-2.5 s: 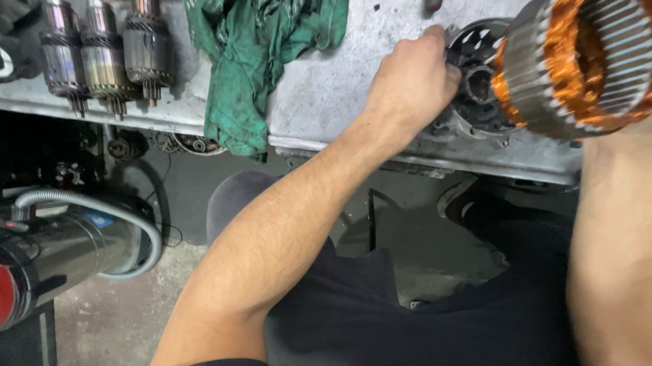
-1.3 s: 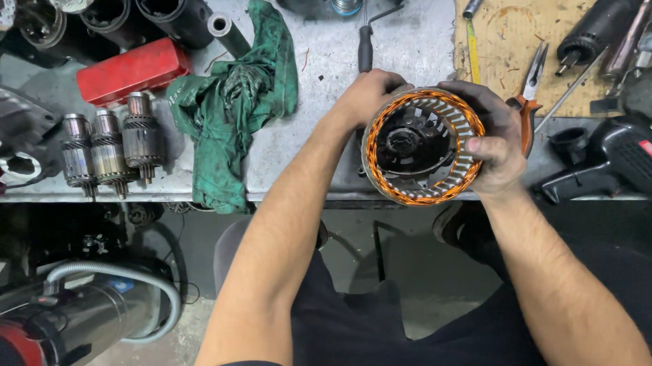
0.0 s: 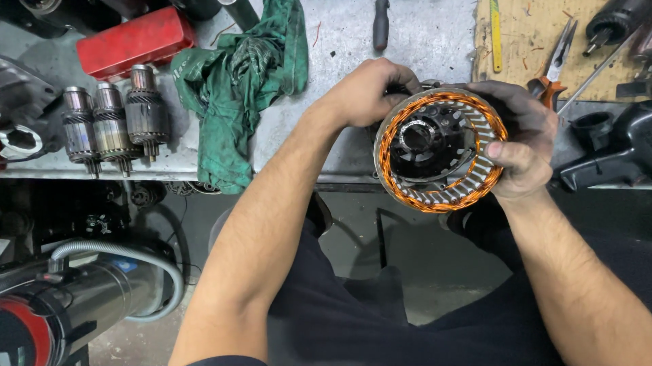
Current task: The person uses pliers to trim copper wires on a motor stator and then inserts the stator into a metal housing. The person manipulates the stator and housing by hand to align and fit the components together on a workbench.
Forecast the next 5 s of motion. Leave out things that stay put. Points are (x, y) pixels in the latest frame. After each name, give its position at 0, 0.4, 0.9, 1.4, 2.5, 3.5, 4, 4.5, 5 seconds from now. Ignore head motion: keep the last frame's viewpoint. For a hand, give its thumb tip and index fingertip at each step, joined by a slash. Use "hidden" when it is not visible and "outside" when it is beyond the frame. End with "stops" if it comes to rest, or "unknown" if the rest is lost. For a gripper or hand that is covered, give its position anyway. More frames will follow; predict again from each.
copper-wound stator ring: (441, 149) (445, 138) (439, 147) (438, 142) (424, 174) (451, 147) (459, 146) (468, 132) (462, 148)
round metal alternator housing: (420, 132) (420, 130) (418, 134) (418, 128) (417, 133) (429, 128) (435, 129) (439, 124) (435, 129)
left hand: (400, 103)/(416, 96) (407, 97)/(414, 93) (381, 103)/(413, 91) (386, 112)/(396, 102) (373, 141)/(368, 132) (392, 162)/(390, 150) (385, 151)/(392, 146) (396, 147)/(397, 137) (384, 161)/(393, 148)
right hand: (493, 153)/(473, 90) (500, 145)/(479, 80) (488, 152)/(472, 89) (490, 149)/(478, 84) (458, 189)/(452, 126) (490, 157)/(497, 98) (506, 153)/(513, 98) (528, 147)/(528, 90) (516, 154)/(516, 99)

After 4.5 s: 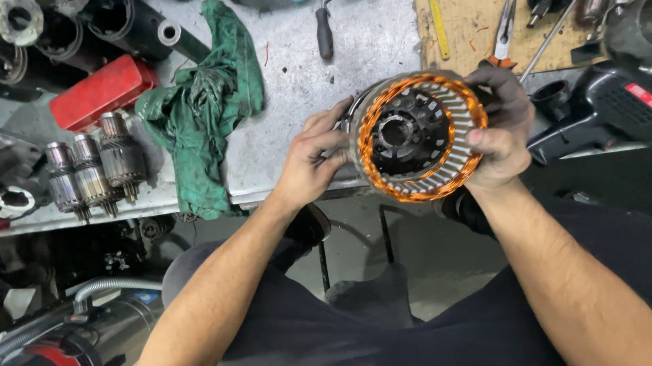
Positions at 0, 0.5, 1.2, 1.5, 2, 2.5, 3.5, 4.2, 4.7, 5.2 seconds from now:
copper-wound stator ring: (419, 136) (414, 153) (403, 155) (405, 157) (404, 154) (393, 153) (427, 145) (430, 146) (416, 141) (415, 135)
left hand: (360, 158)/(359, 148) (351, 173)/(358, 159) (339, 175)/(346, 160) (342, 179)/(349, 164) (342, 179)/(354, 162) (343, 161)/(339, 144) (367, 147)/(373, 100) (356, 145)/(377, 106) (368, 133)/(372, 105) (369, 134)/(366, 96)
right hand: (476, 143)/(469, 86) (463, 152)/(457, 98) (449, 158)/(446, 105) (454, 155)/(445, 103) (448, 154)/(442, 102) (424, 158)/(422, 103) (486, 143)/(474, 90) (479, 139)/(477, 86) (444, 103)/(454, 78) (454, 101)/(455, 88)

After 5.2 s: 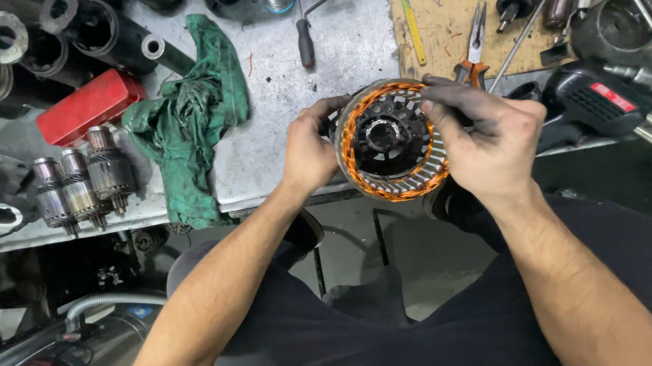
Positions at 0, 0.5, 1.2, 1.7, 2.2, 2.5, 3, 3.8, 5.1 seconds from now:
copper-wound stator ring: (395, 140) (398, 142) (401, 136) (406, 144) (412, 148) (425, 153) (430, 156) (423, 161) (417, 180)
round metal alternator housing: (382, 134) (382, 134) (382, 141) (382, 143) (382, 140) (392, 144) (392, 141) (374, 130) (393, 125)
left hand: (354, 140)/(349, 103) (354, 138)/(347, 108) (356, 140)/(354, 101) (353, 139)/(357, 110) (363, 150)/(354, 95) (363, 156)/(371, 107) (371, 170)/(374, 96) (372, 172)/(359, 94) (376, 153)/(389, 91)
right hand: (431, 106)/(431, 93) (432, 108)/(435, 104) (440, 93)/(431, 71) (432, 103)/(416, 68) (437, 110)/(419, 82) (448, 113)/(431, 85) (447, 120)/(426, 89) (451, 130)/(427, 99) (429, 185)/(403, 124)

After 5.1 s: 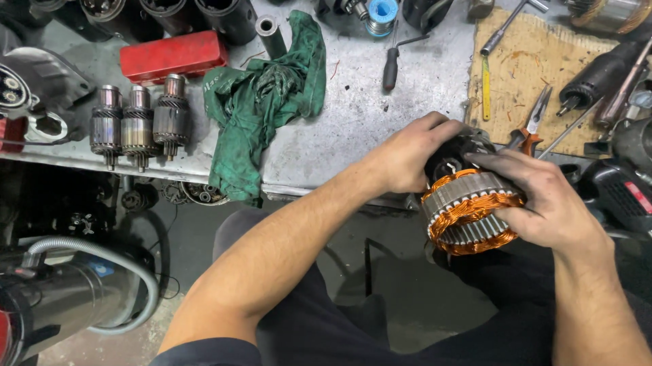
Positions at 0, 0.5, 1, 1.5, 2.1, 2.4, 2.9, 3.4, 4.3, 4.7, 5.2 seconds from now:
copper-wound stator ring: (474, 210) (476, 209) (476, 204) (480, 207) (489, 206) (488, 208) (491, 212) (490, 211) (483, 167) (463, 146) (443, 129)
round metal alternator housing: (456, 159) (461, 156) (465, 151) (468, 152) (470, 153) (468, 154) (459, 162) (461, 163) (461, 153) (448, 148) (449, 152)
left hand: (430, 179)/(464, 129) (433, 177)/(469, 130) (433, 173)/(481, 126) (432, 178)/(470, 133) (435, 186)/(466, 126) (435, 184)/(464, 125) (432, 165)/(457, 127) (434, 168)/(460, 127) (417, 199)/(467, 102) (424, 206)/(443, 106) (421, 194)/(427, 118)
right hand: (487, 217)/(473, 160) (493, 220)/(482, 159) (496, 215)/(476, 157) (501, 219)/(484, 157) (522, 218)/(497, 155) (519, 217)/(496, 155) (525, 223)/(494, 163) (523, 220)/(492, 162) (512, 149)/(503, 104) (483, 122)/(480, 88) (483, 189)/(489, 94)

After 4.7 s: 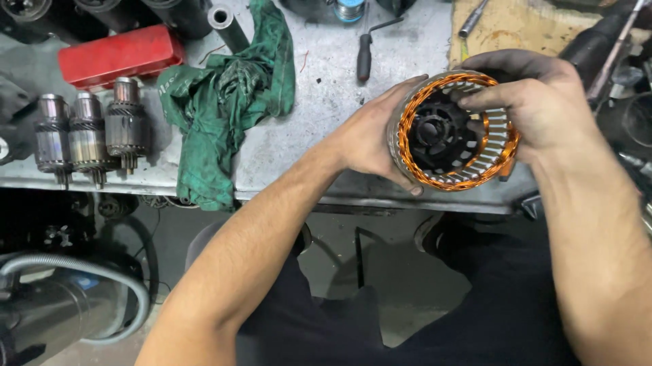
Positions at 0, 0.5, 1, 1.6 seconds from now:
copper-wound stator ring: (452, 130) (430, 111) (440, 127) (448, 146)
round metal alternator housing: (436, 132) (438, 136) (440, 136) (437, 146)
left hand: (413, 194)/(430, 87) (410, 182)/(414, 100) (410, 189)/(419, 102) (417, 201)/(419, 112)
right hand: (474, 104)/(470, 66) (474, 175)/(478, 73) (452, 186)/(454, 95) (432, 185)/(439, 111)

